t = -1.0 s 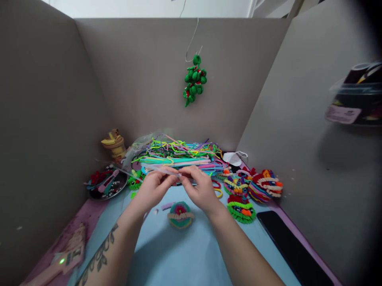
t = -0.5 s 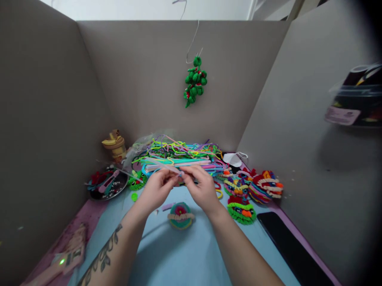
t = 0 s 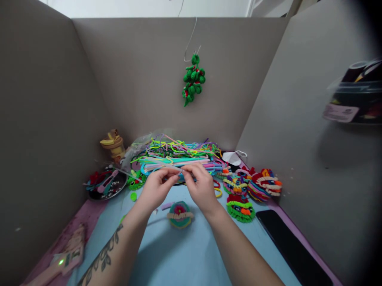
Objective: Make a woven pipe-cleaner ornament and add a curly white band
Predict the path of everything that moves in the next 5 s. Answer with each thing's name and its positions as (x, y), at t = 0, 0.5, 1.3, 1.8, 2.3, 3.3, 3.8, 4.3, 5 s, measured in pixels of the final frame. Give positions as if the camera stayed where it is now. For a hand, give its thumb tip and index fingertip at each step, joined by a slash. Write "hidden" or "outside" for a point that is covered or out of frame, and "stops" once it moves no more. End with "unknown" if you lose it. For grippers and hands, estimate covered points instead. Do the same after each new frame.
right hand: (185, 171)/(181, 171) (185, 174)/(181, 177) (184, 174)/(181, 178) (181, 173)/(179, 176) (184, 176)/(178, 176) (182, 177)/(183, 183) (182, 177)/(179, 181) (182, 172)/(179, 174) (186, 173)/(182, 174)

